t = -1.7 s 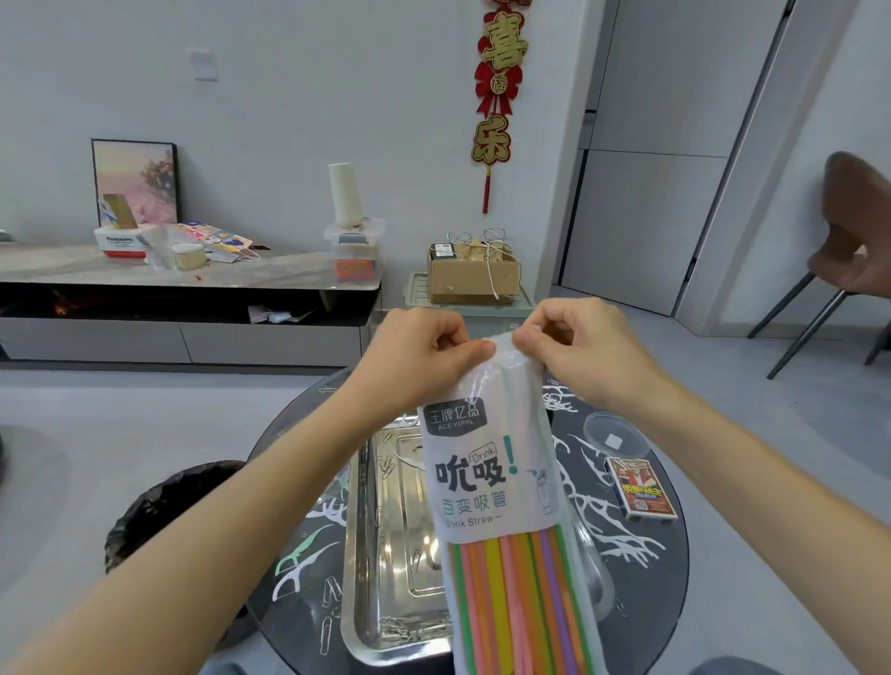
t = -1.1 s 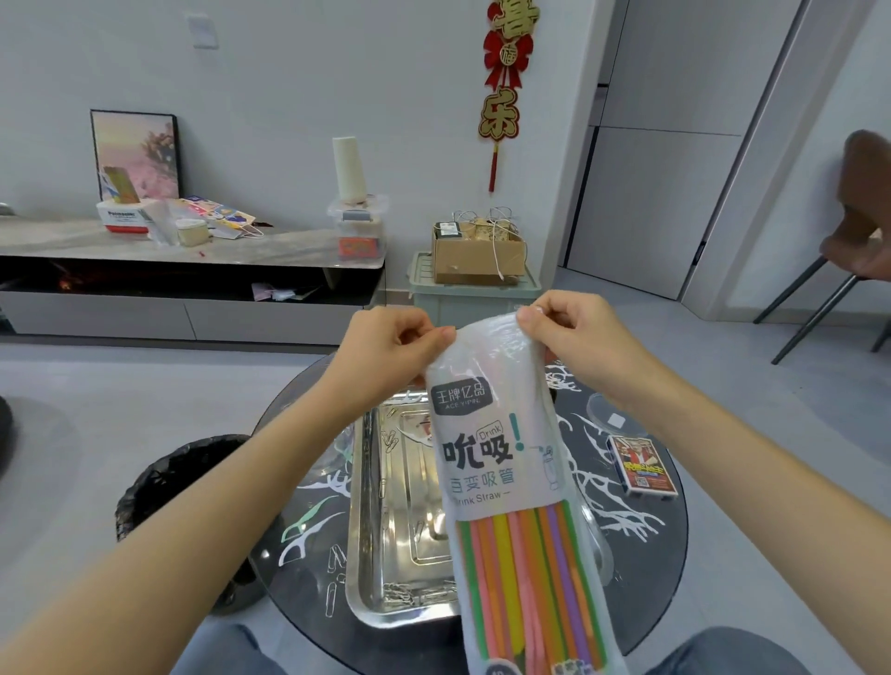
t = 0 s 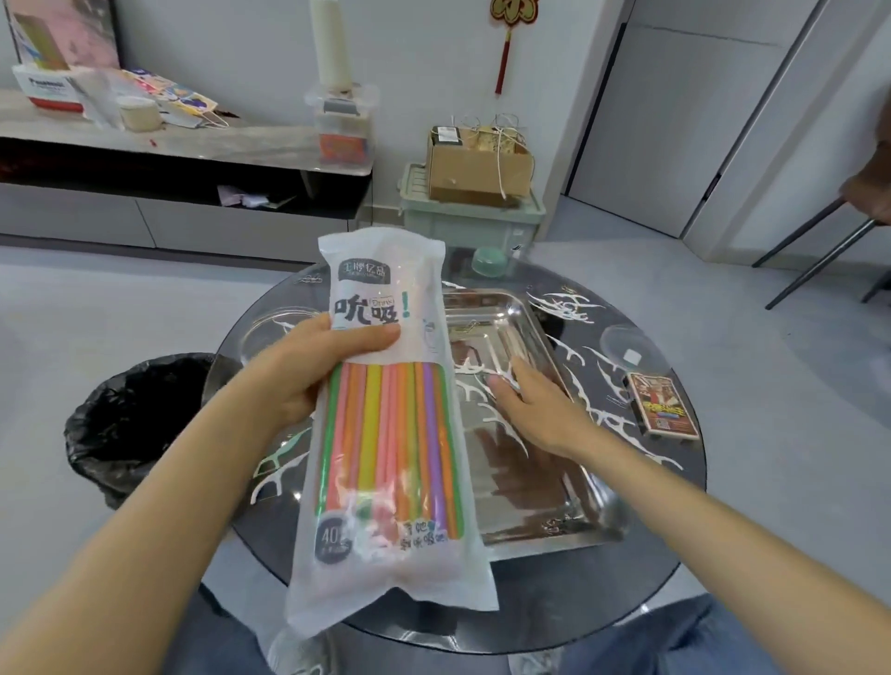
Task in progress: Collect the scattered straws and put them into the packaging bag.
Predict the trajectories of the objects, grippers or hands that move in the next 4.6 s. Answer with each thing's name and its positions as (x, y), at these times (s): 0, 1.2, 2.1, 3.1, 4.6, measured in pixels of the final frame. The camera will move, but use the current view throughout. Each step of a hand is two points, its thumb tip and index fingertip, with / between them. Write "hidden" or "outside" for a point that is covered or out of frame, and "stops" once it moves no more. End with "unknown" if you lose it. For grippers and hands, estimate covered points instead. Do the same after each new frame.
bag of colorful straws: (388, 425) (334, 434) (327, 469) (354, 460) (515, 406)
pile of white floss picks: (480, 383) (422, 391) hidden hidden (394, 365)
left hand: (396, 341)/(402, 337) (343, 348)/(351, 350) (352, 388)/(351, 390) (372, 379)/(365, 378) (497, 417)/(492, 364)
right hand: (487, 375)/(493, 372) (440, 355)/(465, 331) (558, 443)/(549, 440) (448, 479)/(423, 496) (551, 394)/(535, 371)

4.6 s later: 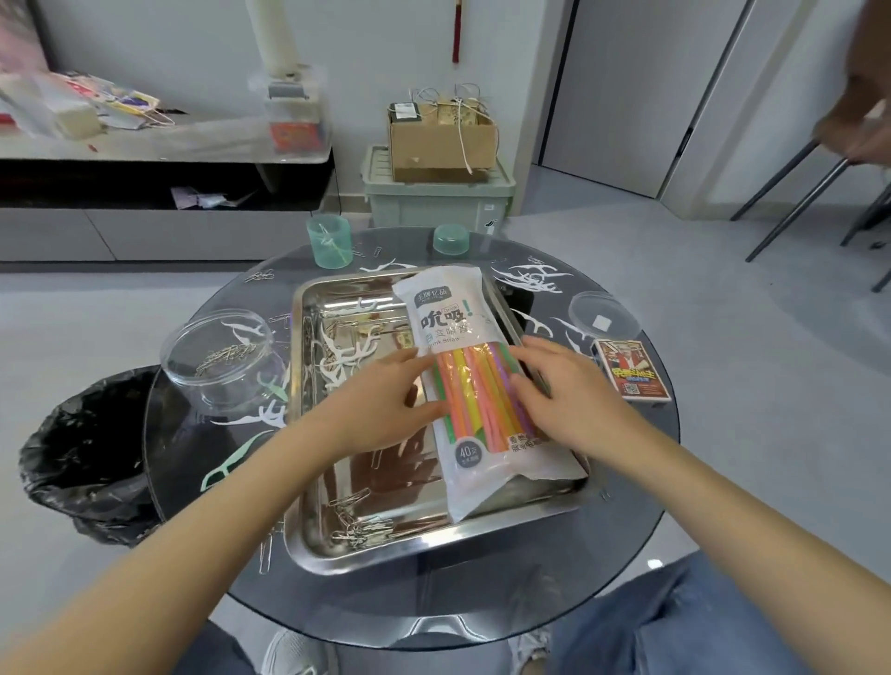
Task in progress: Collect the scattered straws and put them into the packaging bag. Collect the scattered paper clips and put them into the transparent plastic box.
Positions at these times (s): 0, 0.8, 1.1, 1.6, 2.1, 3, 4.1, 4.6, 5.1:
small colorful card box: (632, 370) (574, 321) (448, 294) (369, 286) (372, 268) (344, 315) stops
pile of white floss picks: (343, 358) (357, 395) (351, 398) (365, 376) (369, 410) (388, 406) (369, 436) stops
left hand: (456, 400)/(449, 345) (369, 337)/(360, 313) (387, 325)/(360, 293) (386, 353)/(335, 380) (397, 333)/(375, 321) (400, 408)/(383, 381) (244, 382)/(125, 303) (262, 364)/(139, 282) (245, 403)/(121, 286)
right hand: (510, 370)/(494, 348) (556, 338)/(572, 298) (435, 314)/(437, 265) (370, 307)/(361, 261) (371, 289)/(367, 243) (360, 332)/(332, 297) (334, 387)/(327, 356) (333, 391)/(327, 387) (326, 390)/(333, 378)

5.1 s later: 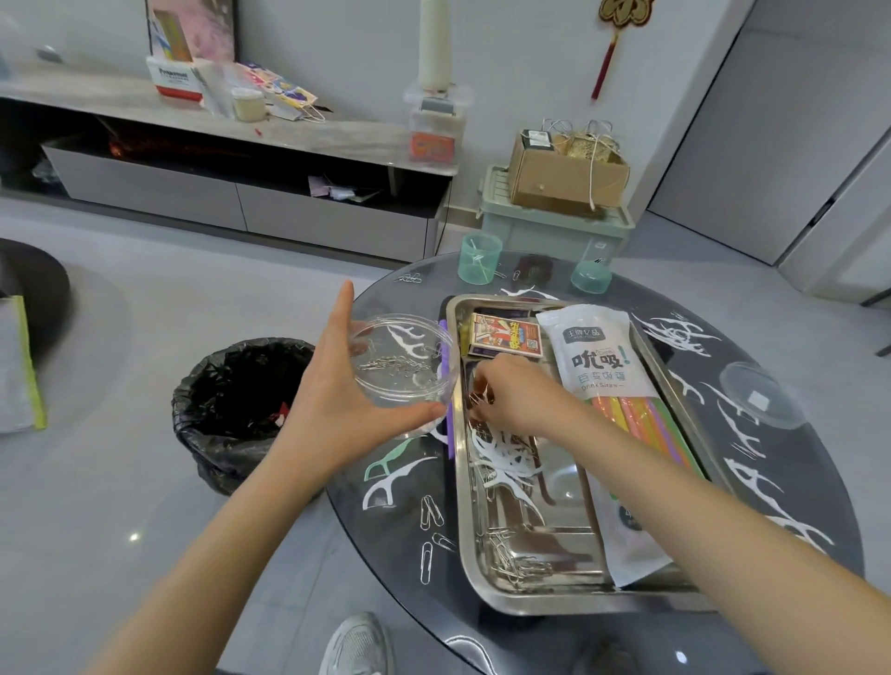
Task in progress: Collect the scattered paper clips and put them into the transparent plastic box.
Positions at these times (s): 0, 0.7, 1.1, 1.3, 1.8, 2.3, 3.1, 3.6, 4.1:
round transparent plastic box: (401, 363) (435, 377) (478, 381) (475, 387) (437, 376) (421, 370) (427, 371) (425, 372) (422, 377)
left hand: (446, 412)/(348, 275) (473, 438)/(407, 311) (511, 444)/(464, 338) (509, 449)/(454, 334) (490, 437)/(404, 315) (476, 426)/(389, 307) (484, 427)/(394, 305) (476, 428)/(390, 309) (473, 435)/(391, 312)
right hand: (472, 406)/(477, 395) (503, 380)/(495, 379) (487, 345)/(475, 341) (484, 354)/(471, 355) (531, 334)/(526, 318) (517, 415)/(521, 415) (505, 430)/(493, 413) (475, 438)/(473, 416) (503, 401)/(497, 405)

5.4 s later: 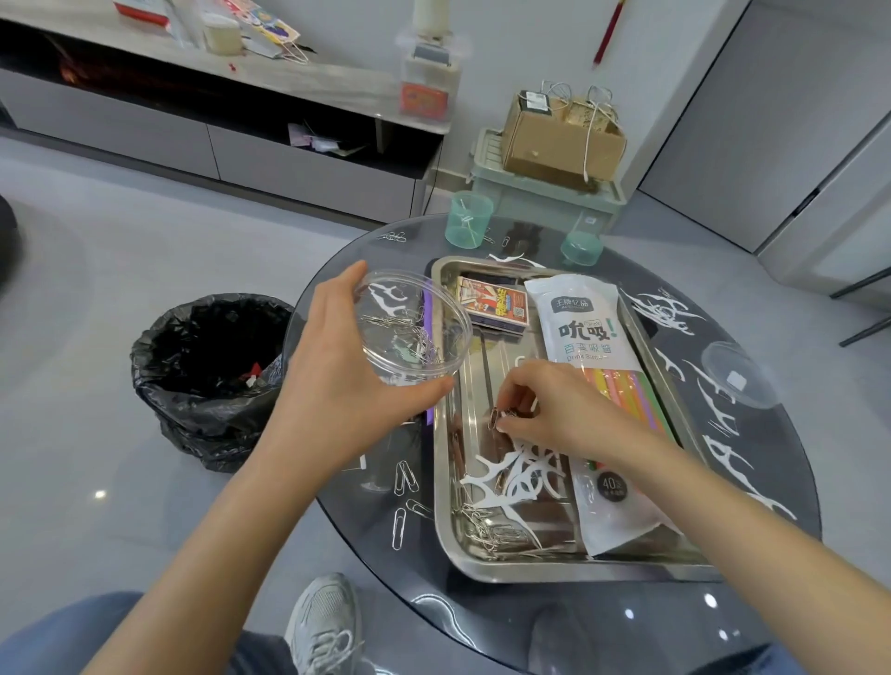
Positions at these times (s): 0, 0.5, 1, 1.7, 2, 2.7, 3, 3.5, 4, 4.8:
round transparent plastic box: (409, 328) (413, 332) (415, 335) (409, 336) (406, 339) (418, 337) stops
left hand: (457, 388)/(371, 256) (458, 392)/(375, 258) (463, 396)/(376, 261) (459, 397)/(372, 266) (458, 398)/(376, 267) (464, 395)/(378, 263) (464, 400)/(377, 263) stops
right hand: (497, 420)/(499, 411) (515, 447)/(508, 439) (489, 414)/(506, 403) (498, 379)/(493, 385) (491, 387)/(484, 378) (501, 384)/(493, 374) (513, 427)/(516, 415) (520, 424)/(514, 417) (522, 423)/(525, 425) (460, 317)/(460, 310)

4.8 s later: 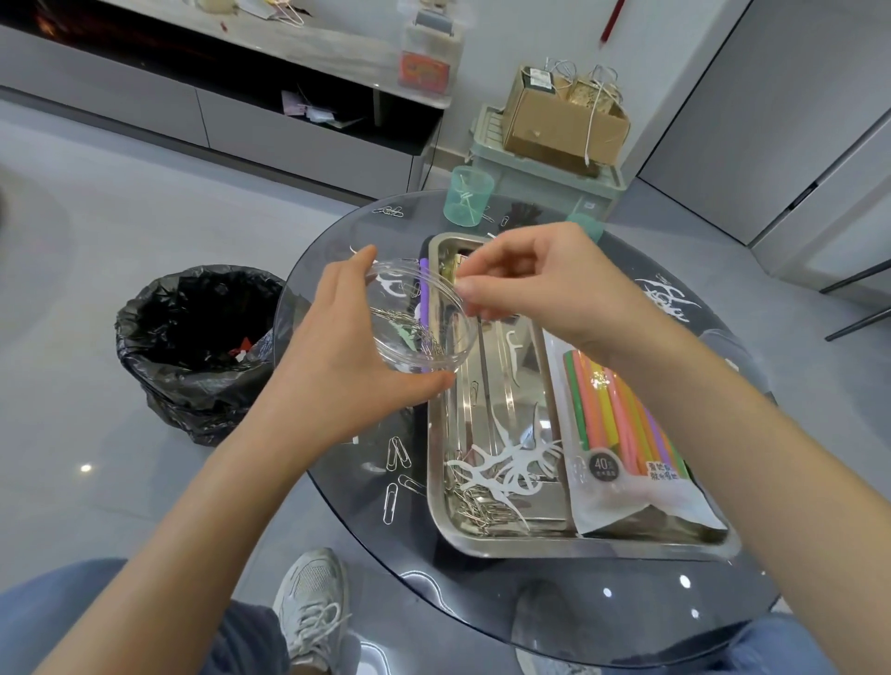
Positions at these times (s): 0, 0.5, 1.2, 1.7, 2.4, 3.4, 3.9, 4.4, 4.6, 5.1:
round transparent plastic box: (416, 317) (397, 308) (380, 311) (388, 320) (397, 341) stops
pile of white floss picks: (507, 466) (507, 466) (507, 466) (507, 466) (491, 427) (492, 419) (507, 421) stops
bunch of metal paper clips: (476, 509) (476, 509) (476, 509) (476, 509) (476, 509) (476, 509) (476, 509) (476, 509) (476, 509) (474, 488)
left hand: (458, 382)/(378, 237) (446, 369)/(361, 240) (431, 372)/(344, 242) (436, 386)/(356, 250) (446, 407)/(368, 261) stops
right hand: (459, 291)/(459, 283) (464, 411)/(472, 380) (468, 404)/(468, 394) (451, 310)/(443, 297) (508, 394)/(499, 388) (505, 402)/(496, 396) (508, 436)/(495, 418) (486, 458)/(483, 468) (470, 462)/(466, 447) (466, 499)/(457, 464)

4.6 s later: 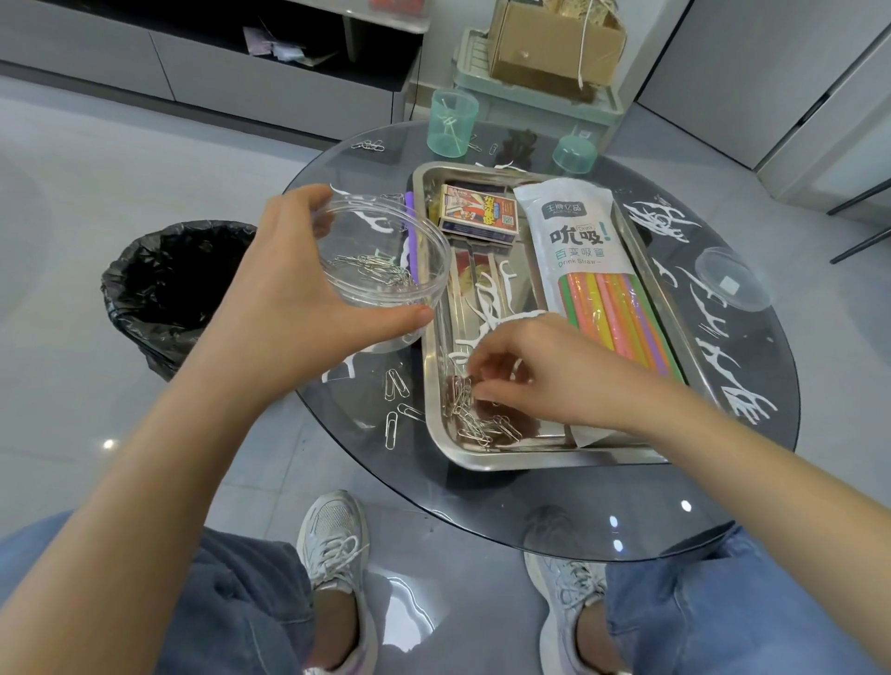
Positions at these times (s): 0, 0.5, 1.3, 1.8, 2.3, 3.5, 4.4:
round transparent plastic box: (381, 260) (379, 261) (394, 266) (415, 268) (406, 268) stops
bunch of metal paper clips: (476, 420) (471, 406) (388, 276) (402, 282) (396, 277) stops
left hand: (440, 315)/(339, 174) (436, 320)/(339, 179) (448, 333)/(359, 181) (462, 347)/(379, 184) (466, 342)/(369, 182) (460, 337)/(369, 184) (454, 332)/(362, 183)
right hand: (467, 388)/(463, 375) (466, 423)/(455, 391) (503, 285)/(497, 269) (434, 220)/(426, 209) (506, 445)/(499, 386) (485, 375)/(456, 365) (482, 440)/(451, 396)

